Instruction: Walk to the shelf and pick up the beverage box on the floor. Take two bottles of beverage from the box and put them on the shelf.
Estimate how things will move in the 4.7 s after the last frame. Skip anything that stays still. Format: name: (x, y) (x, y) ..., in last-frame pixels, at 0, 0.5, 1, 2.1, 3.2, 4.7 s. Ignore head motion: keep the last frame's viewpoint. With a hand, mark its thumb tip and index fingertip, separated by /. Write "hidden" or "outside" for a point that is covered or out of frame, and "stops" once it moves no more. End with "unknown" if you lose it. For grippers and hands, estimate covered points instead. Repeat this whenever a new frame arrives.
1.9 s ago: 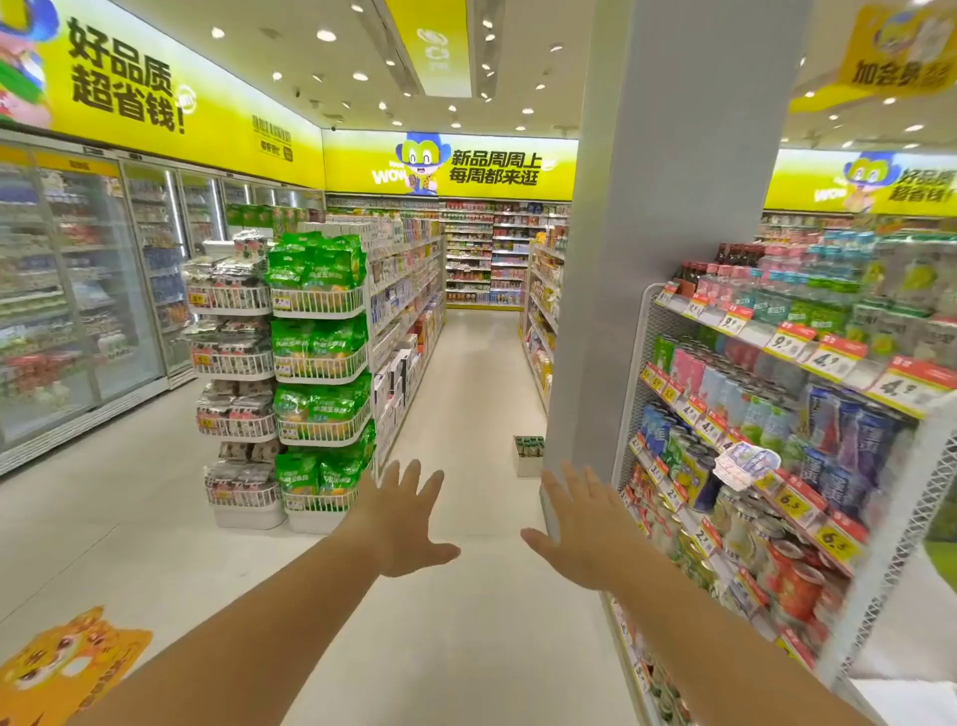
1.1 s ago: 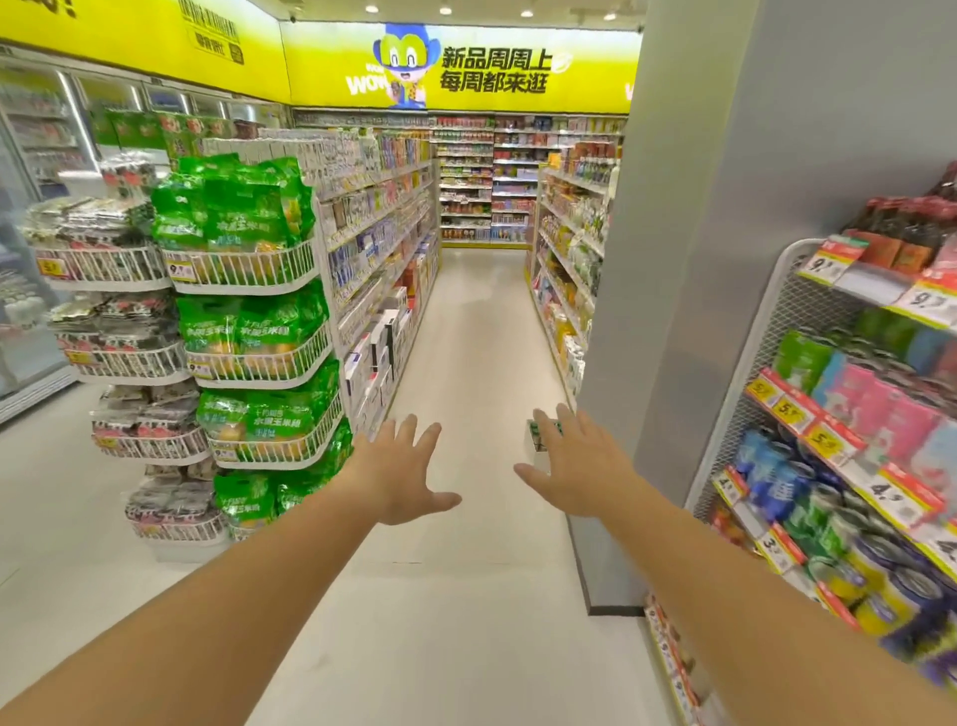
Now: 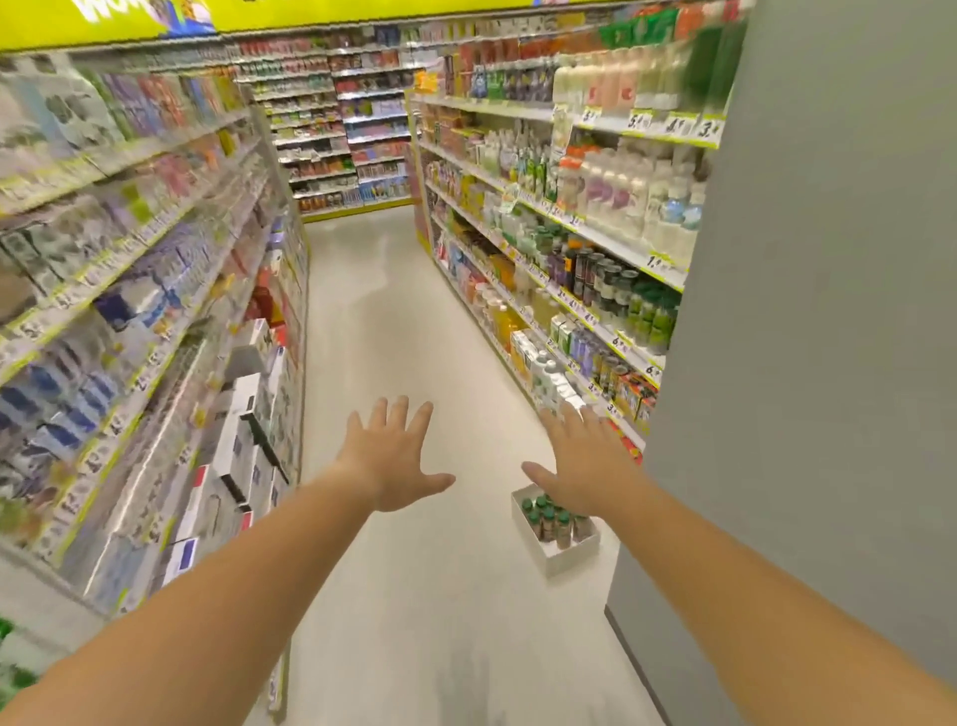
green-capped Starbucks coffee bottle: hidden (548, 492) (548, 492) (548, 492) (553, 478) (682, 338)
green-capped Starbucks coffee bottle: hidden (563, 524) (563, 524) (563, 524) (568, 496) (693, 346)
left hand: (454, 471)/(426, 395) (494, 382)/(501, 342) (540, 403)/(563, 380) (540, 499)/(549, 495) (547, 484)/(555, 477) (685, 332)/(693, 324)
right hand: (527, 458)/(546, 403) (540, 392)/(570, 371) (561, 417)/(591, 411) (550, 526)/(567, 516) (559, 498)/(571, 493) (692, 339)/(700, 346)

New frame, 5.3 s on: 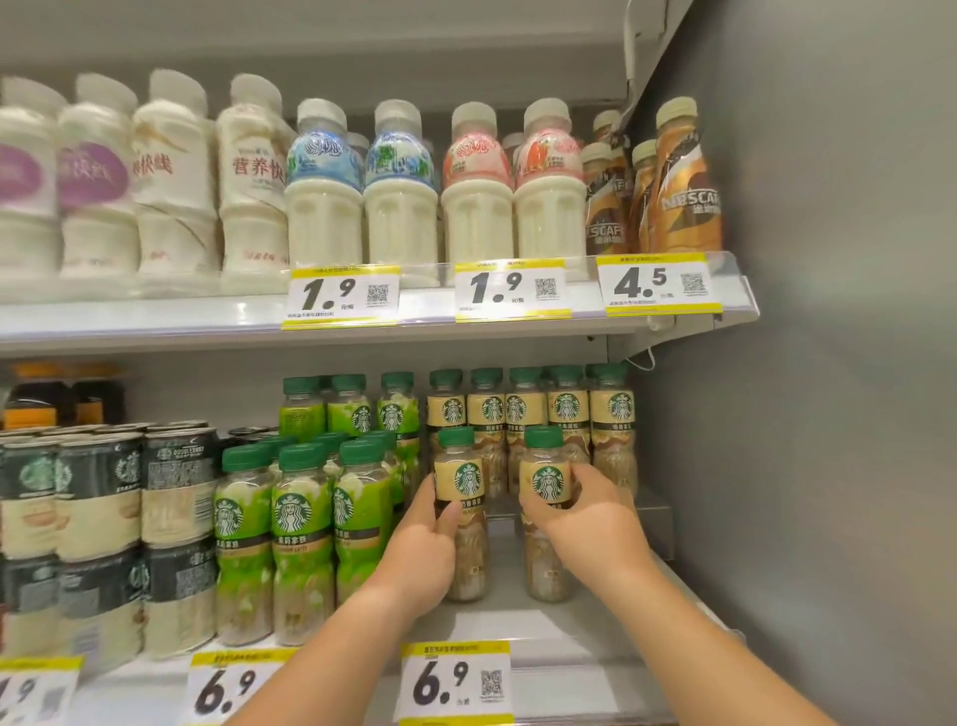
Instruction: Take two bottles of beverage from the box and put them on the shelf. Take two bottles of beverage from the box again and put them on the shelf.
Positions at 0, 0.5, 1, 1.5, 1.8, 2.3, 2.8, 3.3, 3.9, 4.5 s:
green-capped Starbucks coffee bottle: (462, 509) (463, 512) (446, 496) stops
green-capped Starbucks coffee bottle: (546, 512) (544, 511) (522, 504) (505, 503) (502, 503) (499, 504) (492, 487) stops
left hand: (458, 498)/(442, 464) (496, 545)/(441, 503) (467, 554)/(433, 532) (462, 556)/(421, 530) (461, 558)/(417, 527) (458, 555)/(407, 526) (443, 591)/(427, 548) outside/(390, 637) outside outside
right hand: (522, 492)/(543, 488) (526, 566)/(549, 533) (506, 560)/(526, 527) (486, 560)/(506, 527) (483, 559)/(508, 526) (484, 560)/(520, 520) (474, 562)/(532, 514) (455, 660)/(520, 566) outside unknown

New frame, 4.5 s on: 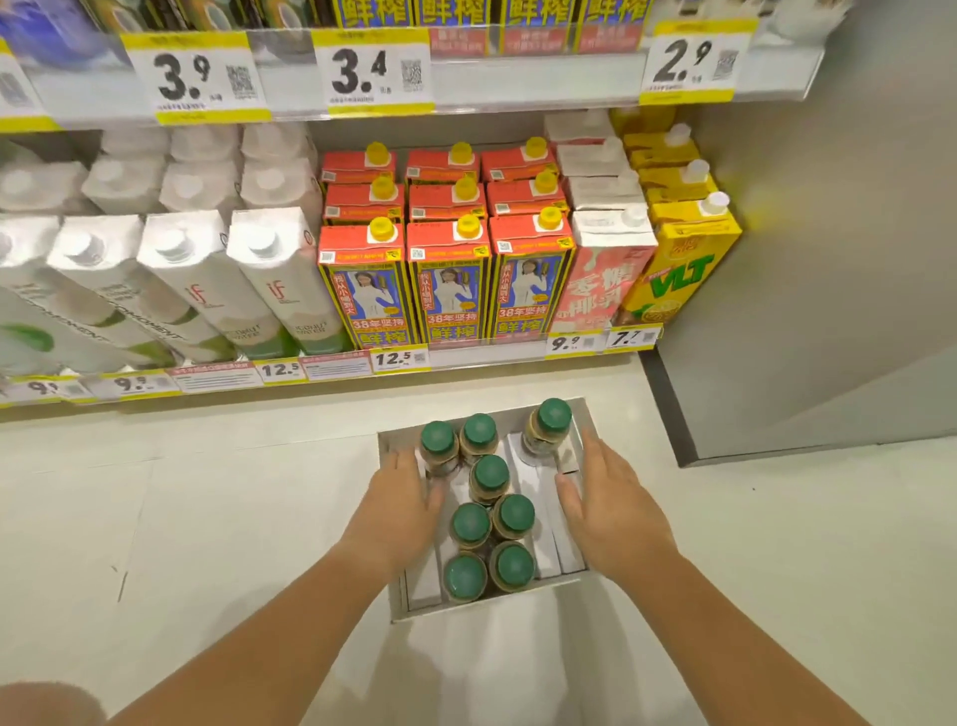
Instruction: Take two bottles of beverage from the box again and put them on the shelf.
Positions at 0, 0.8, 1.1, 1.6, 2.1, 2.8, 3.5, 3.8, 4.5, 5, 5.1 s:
green-capped Starbucks coffee bottle: (438, 446) (439, 446) (438, 433) (427, 222) hidden hidden hidden hidden hidden hidden hidden
green-capped Starbucks coffee bottle: (547, 427) (546, 424) (551, 412) (633, 196) hidden hidden hidden hidden outside outside outside
left hand: (438, 479)/(421, 455) (465, 466)/(439, 444) (462, 459)/(448, 437) (463, 289)/(442, 258) unknown
right hand: (563, 471)/(588, 426) (523, 447)/(541, 425) (528, 445)/(544, 420) (567, 287)/(601, 225) unknown

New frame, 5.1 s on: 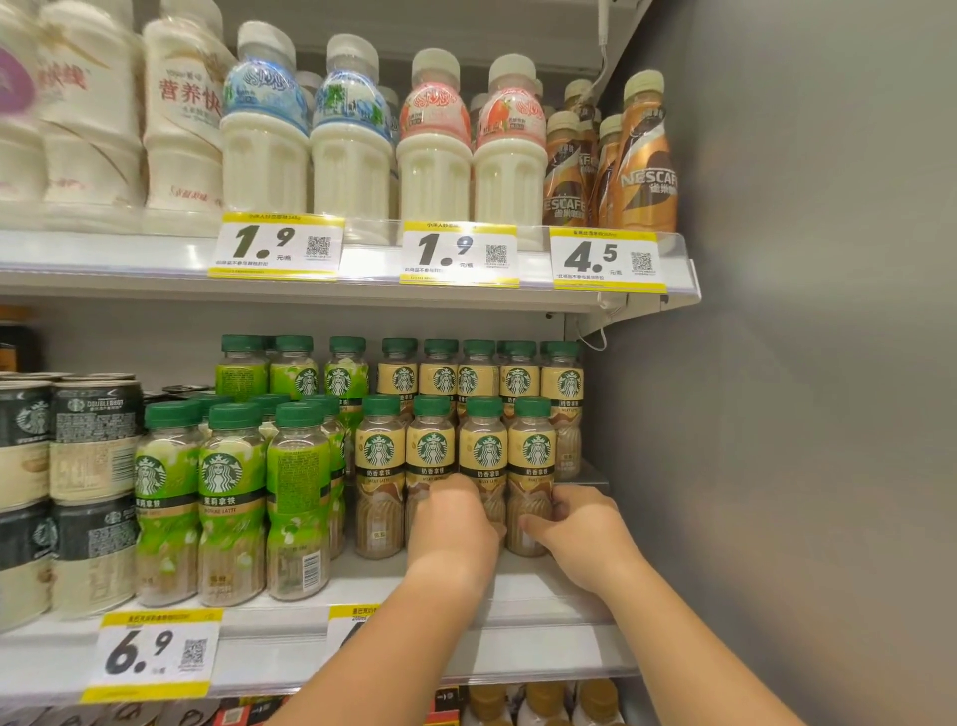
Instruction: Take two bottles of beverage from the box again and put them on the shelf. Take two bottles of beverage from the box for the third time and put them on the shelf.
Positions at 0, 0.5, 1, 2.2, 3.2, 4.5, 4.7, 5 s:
green-capped Starbucks coffee bottle: hidden hidden hidden hidden hidden outside outside (280, 610)
green-capped Starbucks coffee bottle: hidden hidden hidden hidden hidden outside outside (530, 622)
left hand: (496, 520)/(470, 509) (490, 519)/(463, 507) (490, 533)/(454, 515) outside unknown
right hand: (525, 519)/(535, 517) (519, 516)/(527, 501) (514, 508)/(557, 467) outside unknown

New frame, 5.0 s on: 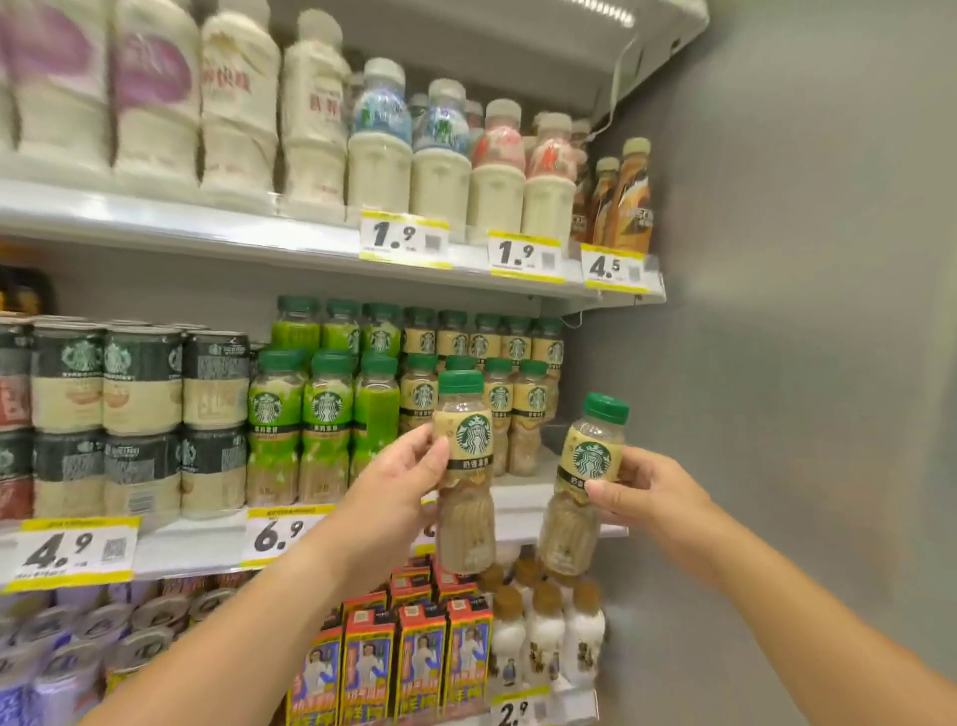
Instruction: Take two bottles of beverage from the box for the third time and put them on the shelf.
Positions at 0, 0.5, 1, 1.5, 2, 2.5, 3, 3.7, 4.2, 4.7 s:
green-capped Starbucks coffee bottle: (464, 472) (471, 417) (452, 431) (458, 428) (439, 421) (433, 423) (429, 425) (422, 402) stops
green-capped Starbucks coffee bottle: (582, 484) (579, 420) (575, 425) (576, 426) (571, 423) (562, 418) (562, 418) (561, 410) stops
left hand: (449, 442)/(473, 428) (449, 392)/(447, 381) (421, 403)/(424, 394) (489, 434)/(447, 403) (458, 448)/(424, 429) (459, 457)/(421, 465) (452, 456)/(417, 464) (456, 466)/(407, 463) (444, 586)/(394, 499) outside
right hand: (584, 488)/(577, 465) (569, 422)/(578, 395) (573, 422)/(573, 396) (572, 421)/(570, 395) (552, 438)/(563, 417) (549, 434)/(554, 416) (549, 434)/(554, 423) (558, 442)/(581, 423) (537, 527)/(557, 472) outside

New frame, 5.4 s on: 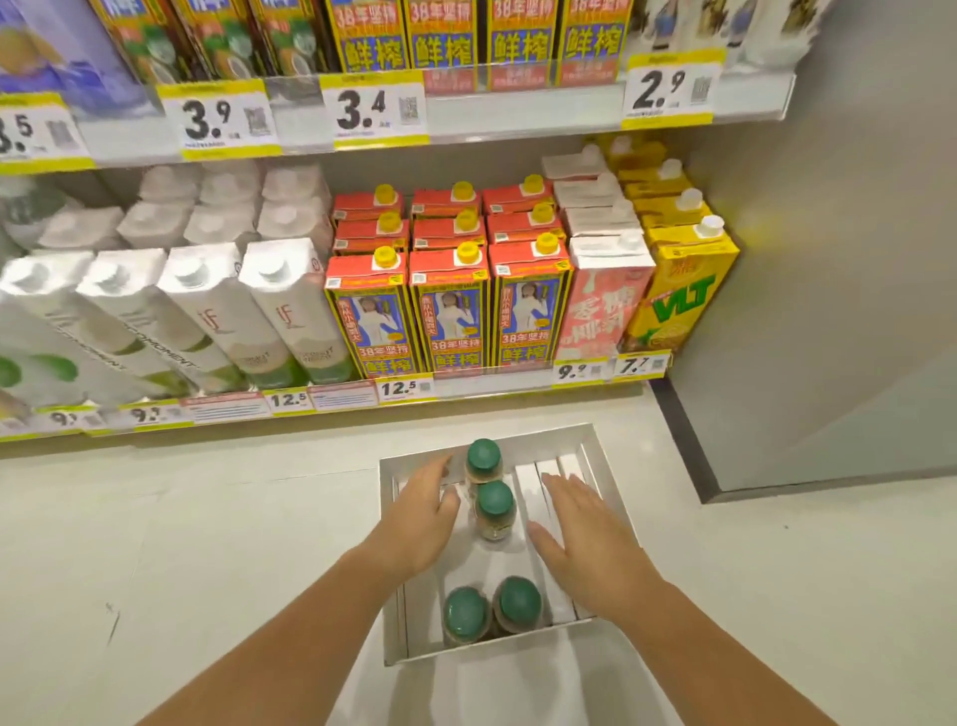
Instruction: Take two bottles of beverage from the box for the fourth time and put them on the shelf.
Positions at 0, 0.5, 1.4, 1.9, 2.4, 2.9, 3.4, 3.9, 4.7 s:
green-capped Starbucks coffee bottle: (483, 463) (482, 463) (455, 422) outside hidden hidden hidden hidden hidden
green-capped Starbucks coffee bottle: (495, 510) (492, 508) (534, 470) outside hidden hidden hidden hidden outside
left hand: (454, 489)/(451, 458) (476, 499)/(474, 463) (480, 465)/(456, 428) (464, 80)/outside unknown
right hand: (532, 518)/(545, 467) (479, 538)/(491, 503) (518, 511)/(522, 461) (613, 115)/(612, 50) unknown

